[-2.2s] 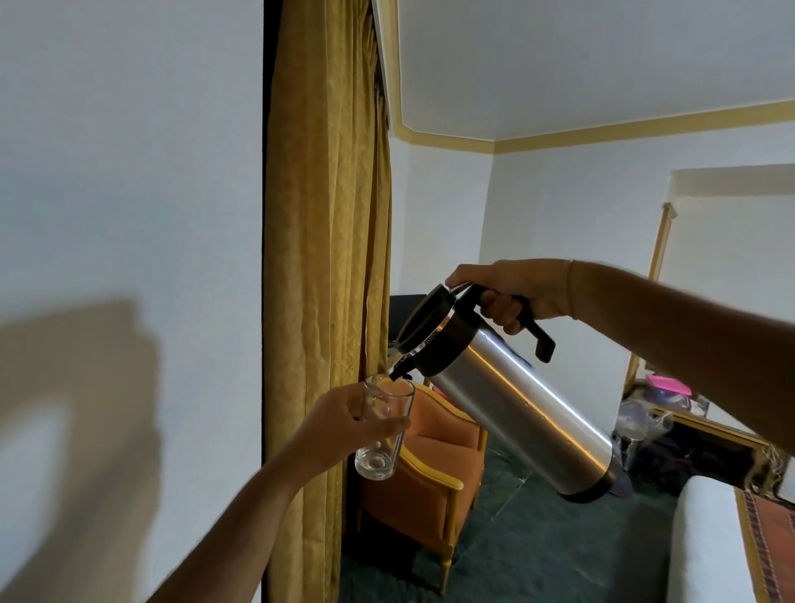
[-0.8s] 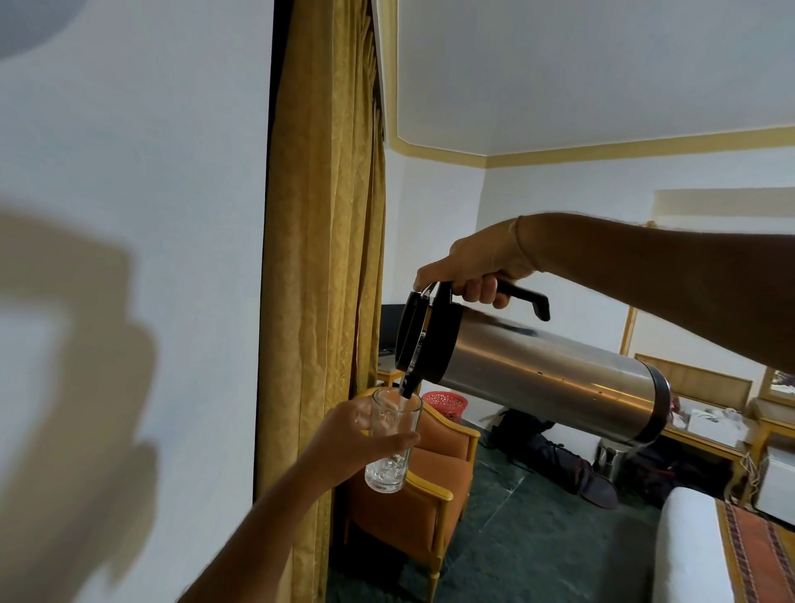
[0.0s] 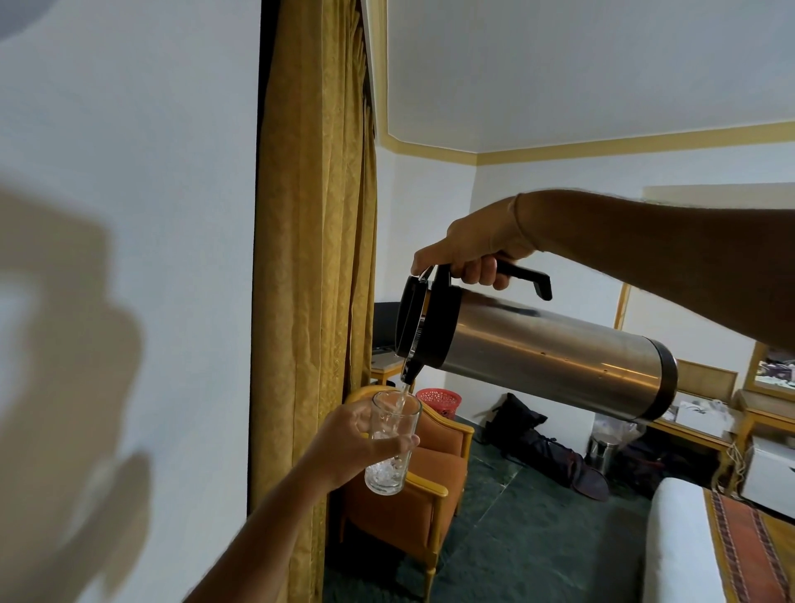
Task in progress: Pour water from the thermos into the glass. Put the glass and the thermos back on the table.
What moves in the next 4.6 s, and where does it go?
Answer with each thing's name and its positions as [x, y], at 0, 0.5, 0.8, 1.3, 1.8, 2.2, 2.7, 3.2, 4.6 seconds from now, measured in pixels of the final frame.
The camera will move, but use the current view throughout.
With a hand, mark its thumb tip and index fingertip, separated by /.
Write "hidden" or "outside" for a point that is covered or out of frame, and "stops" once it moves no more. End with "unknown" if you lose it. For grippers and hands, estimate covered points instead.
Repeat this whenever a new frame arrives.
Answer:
clear drinking glass: [391, 443] [392, 445] [392, 443] [397, 442] [391, 440] [394, 441] [375, 449] [349, 581] outside
steel thermos with black lid and handle: [538, 351] [536, 352] [532, 356] [527, 375] [522, 395] [479, 417] [479, 418] [455, 567] outside
left hand: [417, 444]/[402, 413] [415, 447]/[402, 414] [414, 446]/[399, 417] [418, 438]/[401, 422] [414, 433]/[389, 436] [420, 435]/[408, 415] [398, 447]/[384, 425] [372, 591]/[355, 545] outside

